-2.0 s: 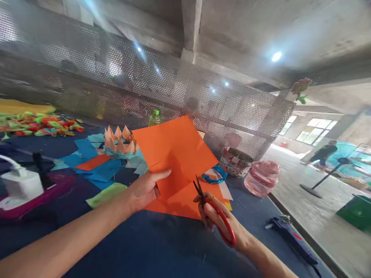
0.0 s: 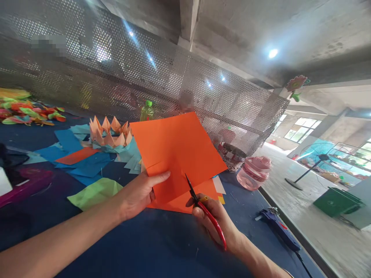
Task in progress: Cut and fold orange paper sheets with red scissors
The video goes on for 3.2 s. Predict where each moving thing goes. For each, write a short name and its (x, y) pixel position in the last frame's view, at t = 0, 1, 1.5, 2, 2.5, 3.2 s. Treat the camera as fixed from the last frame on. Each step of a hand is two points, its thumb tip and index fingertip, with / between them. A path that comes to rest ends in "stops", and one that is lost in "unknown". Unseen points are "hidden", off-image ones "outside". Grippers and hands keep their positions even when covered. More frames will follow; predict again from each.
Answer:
large orange paper sheet: (178, 152) (177, 148) (182, 153) (182, 153) (185, 156) (186, 158)
small orange paper square: (168, 181) (168, 181) (173, 187) (173, 189) (174, 193) (175, 195)
left hand: (174, 169)/(173, 157) (174, 168)/(175, 157) (179, 174)/(179, 163) (178, 175)/(180, 167) (180, 181)/(183, 176) (179, 182)/(184, 178)

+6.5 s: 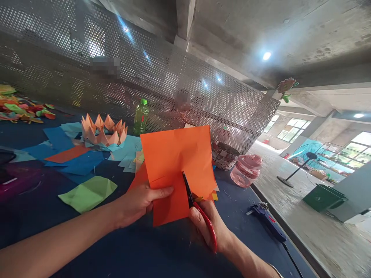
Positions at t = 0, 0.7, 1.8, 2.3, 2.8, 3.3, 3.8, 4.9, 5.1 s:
red-handled scissors: (199, 209) (201, 208) (200, 211) (198, 212) (198, 214) (197, 215) (193, 215) (191, 216) (189, 219)
large orange paper sheet: (180, 161) (180, 161) (188, 176) (184, 183) (186, 177) (187, 177) (188, 178) (187, 182) (188, 181)
small orange paper square: (169, 200) (148, 185) (143, 205) (138, 207) (137, 208) (137, 209) (139, 211) (137, 216) (138, 218)
left hand: (176, 186)/(180, 176) (161, 175)/(166, 168) (159, 198)/(165, 194) (156, 201)/(168, 193) (156, 201)/(162, 198) (153, 203)/(169, 189) (152, 207)/(162, 203) (149, 212)/(156, 209) (150, 212)/(156, 211)
right hand: (188, 210)/(193, 226) (199, 216)/(191, 209) (196, 214)/(196, 223) (188, 221)/(183, 213) (180, 226)/(181, 216) (180, 225)/(185, 220) (179, 229)/(185, 219) (170, 232)/(179, 218) (166, 233)/(180, 223)

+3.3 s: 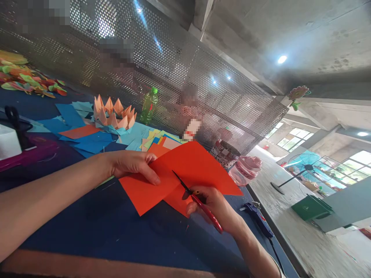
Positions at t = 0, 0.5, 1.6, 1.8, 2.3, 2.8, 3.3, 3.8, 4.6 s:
red-handled scissors: (198, 201) (193, 200) (189, 202) (187, 204) (182, 205) stops
large orange paper sheet: (192, 167) (193, 168) (192, 171) (193, 171) (195, 166) (196, 170) (191, 166) (182, 167) (186, 201)
small orange paper square: (146, 188) (146, 190) (145, 194) (145, 195) (144, 196) (146, 200) (147, 201) (147, 202) (146, 204)
left hand: (161, 184)/(174, 175) (159, 188)/(167, 186) (156, 192)/(161, 191) (156, 192)/(161, 192) (154, 195)/(165, 192) (155, 200)/(165, 199) (154, 200)/(168, 198) (154, 202)/(167, 197) (154, 204)/(169, 200)
right hand: (182, 207)/(185, 204) (183, 209)/(186, 203) (172, 212)/(180, 202) (170, 211)/(181, 206) (171, 224)/(177, 201) (170, 220)/(177, 203) (166, 216)/(180, 205) (165, 220)/(181, 207) (162, 216)/(183, 208)

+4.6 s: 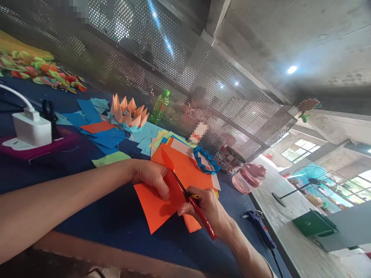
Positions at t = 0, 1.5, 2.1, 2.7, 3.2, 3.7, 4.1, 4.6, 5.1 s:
red-handled scissors: (194, 204) (211, 196) (219, 193) stops
large orange paper sheet: (187, 179) (187, 179) (187, 179) (187, 179) (187, 179) (187, 179) (187, 179) (187, 179) (202, 199)
small orange paper square: (159, 201) (165, 169) (183, 185) (189, 178) (184, 189) (181, 196) stops
small orange paper square: hidden hidden (172, 175) (175, 164) (162, 152) (169, 153) (169, 153) (169, 153) hidden
left hand: (166, 201)/(179, 199) (182, 166)/(181, 162) (185, 183)/(184, 181) (179, 164)/(172, 164) (161, 148)/(159, 139) (169, 169)/(170, 161) (172, 170)/(171, 162) (173, 173)/(171, 163) (172, 169)/(174, 164)
right hand: (175, 213)/(191, 208) (210, 187)/(208, 186) (196, 179)/(196, 183) (200, 176)/(198, 176) (197, 182)/(194, 184) (193, 187)/(190, 188) (192, 187)/(190, 188) (193, 187)/(190, 188) (195, 185)/(194, 186)

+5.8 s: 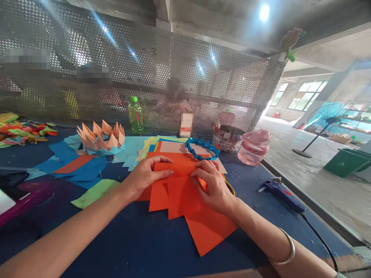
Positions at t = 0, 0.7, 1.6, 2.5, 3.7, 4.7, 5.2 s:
small orange paper square: (184, 195) (176, 181) (168, 180) stops
left hand: (175, 171)/(174, 165) (166, 159)/(176, 165) (173, 175)/(176, 166) (173, 189)/(180, 179) (175, 195)/(180, 182) stops
right hand: (195, 179)/(192, 182) (188, 168)/(191, 176) (186, 165)/(183, 162) (185, 165)/(184, 167) (183, 170)/(184, 167) (184, 170)/(183, 169) (184, 171)/(184, 170)

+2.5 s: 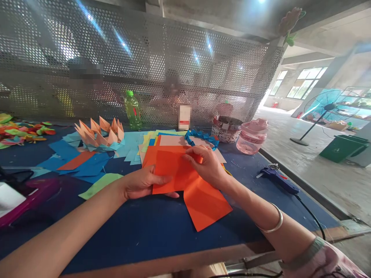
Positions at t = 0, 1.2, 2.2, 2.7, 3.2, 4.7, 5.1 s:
red-handled scissors: (227, 171) (227, 171) (227, 171) (227, 171) hidden (206, 167) (211, 161)
large orange paper sheet: (196, 187) (197, 188) (197, 188) (197, 189) (194, 187) (164, 139) (168, 140)
small orange paper square: (170, 171) (170, 172) (170, 172) (170, 173) (168, 170) (140, 143) (138, 143)
left hand: (175, 178)/(181, 169) (176, 183)/(180, 172) (176, 184)/(179, 171) (176, 185)/(179, 173) (175, 175)/(176, 167) (152, 144)/(150, 133) (151, 144)/(151, 135)
right hand: (184, 156)/(184, 158) (183, 160)/(184, 158) (184, 161)/(183, 159) (184, 161)/(184, 160) (191, 152)/(189, 149) (201, 172)/(197, 163) (200, 160)/(197, 152)

